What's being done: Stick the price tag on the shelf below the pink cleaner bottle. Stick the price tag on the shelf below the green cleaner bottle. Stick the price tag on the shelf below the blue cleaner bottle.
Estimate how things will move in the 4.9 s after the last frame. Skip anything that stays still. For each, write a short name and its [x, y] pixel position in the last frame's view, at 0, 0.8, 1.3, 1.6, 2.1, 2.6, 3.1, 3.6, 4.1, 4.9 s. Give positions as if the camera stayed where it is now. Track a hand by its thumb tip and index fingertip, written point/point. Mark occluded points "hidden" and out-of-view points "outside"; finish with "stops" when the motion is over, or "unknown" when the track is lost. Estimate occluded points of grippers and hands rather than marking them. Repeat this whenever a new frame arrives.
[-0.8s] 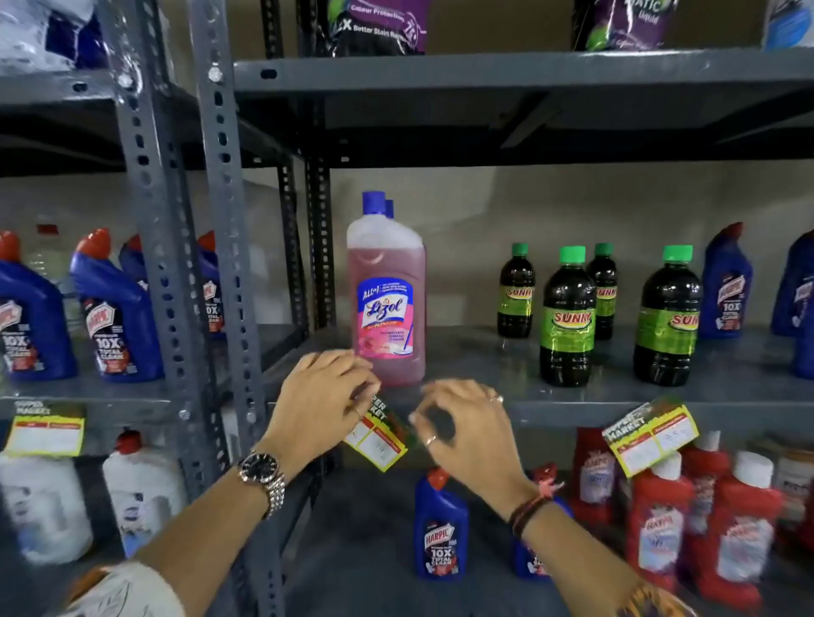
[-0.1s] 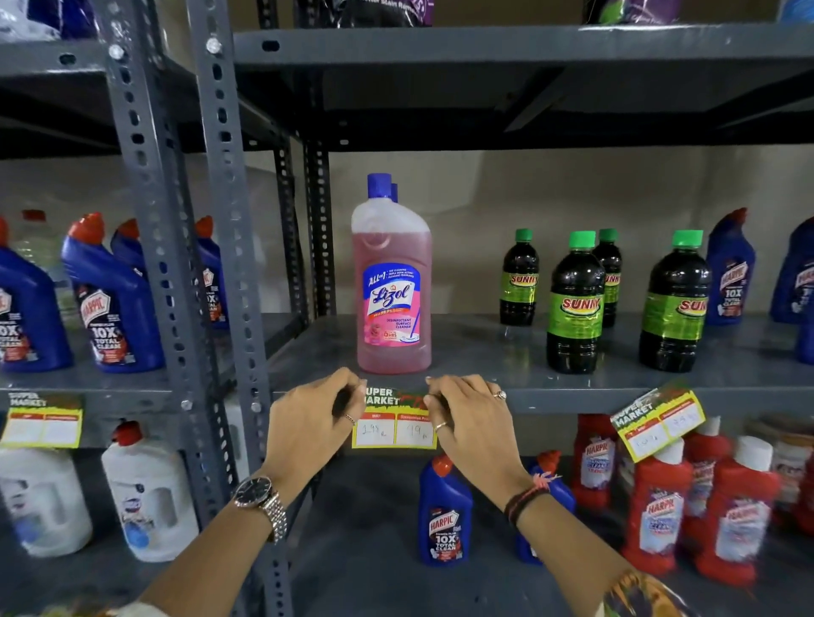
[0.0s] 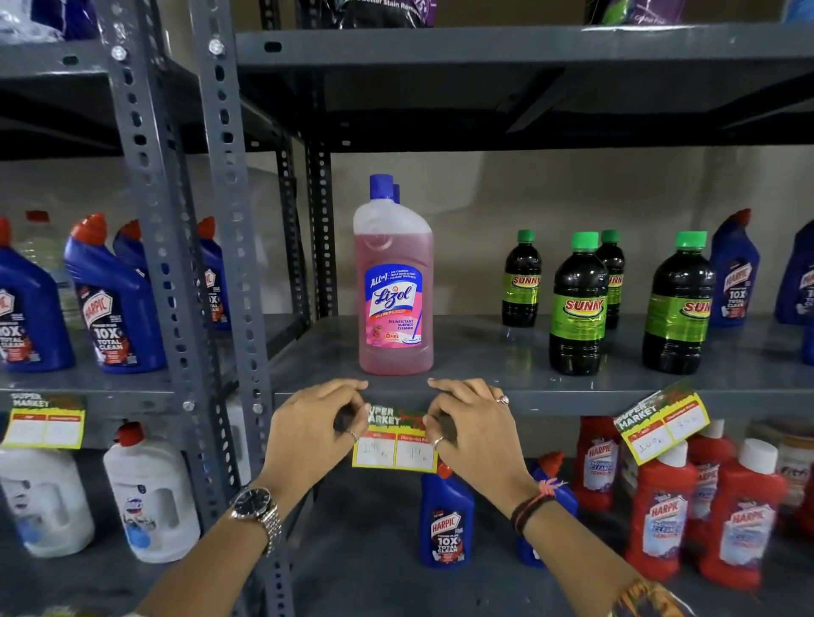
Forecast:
yellow supermarket price tag: [396, 440] [398, 420] [400, 419] [398, 419] [381, 422] stops
left hand: [364, 409]/[357, 414] [366, 398]/[353, 404] [375, 395]/[359, 381] [359, 403]/[361, 381] [576, 415]/[568, 409] [614, 421]/[611, 418] [626, 409]/[622, 410] [625, 397]/[617, 400] [651, 393]/[610, 380] outside
right hand: [429, 420]/[434, 423] [428, 398]/[438, 397] [414, 392]/[431, 379] [452, 397]/[442, 382] [683, 377]/[674, 367] [700, 390]/[703, 393] [693, 407]/[706, 412] [692, 395]/[700, 400] [665, 393]/[678, 377] outside

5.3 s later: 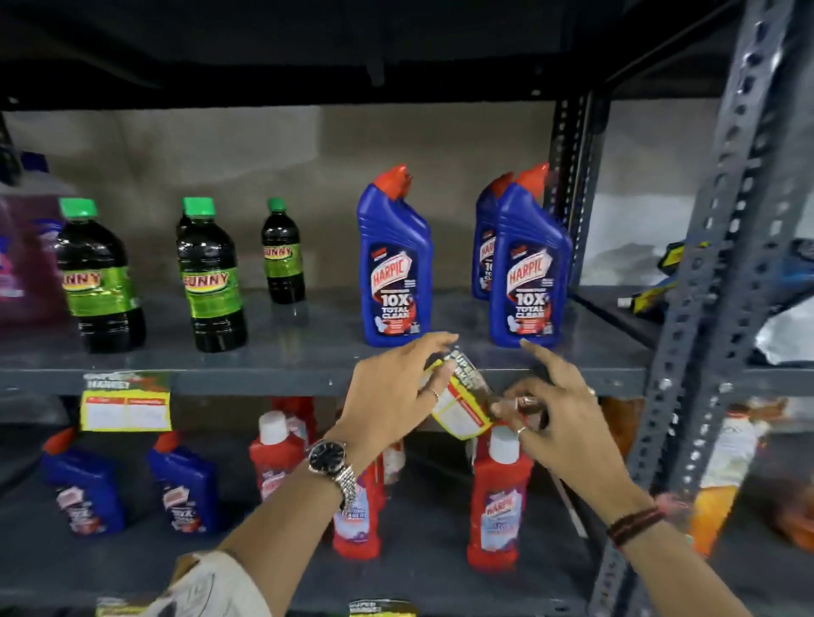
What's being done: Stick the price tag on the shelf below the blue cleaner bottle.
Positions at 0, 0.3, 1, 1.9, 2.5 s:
yellow supermarket price tag: [459, 396] [470, 406] [468, 418] [472, 428] [468, 402]
left hand: [453, 362]/[455, 335] [454, 358]/[444, 361] [443, 380]/[438, 389] [448, 393]/[442, 396] [449, 372]/[426, 370]
right hand: [499, 414]/[508, 405] [513, 394]/[516, 394] [508, 404]/[513, 399] [509, 401]/[512, 399] [492, 380]/[520, 361]

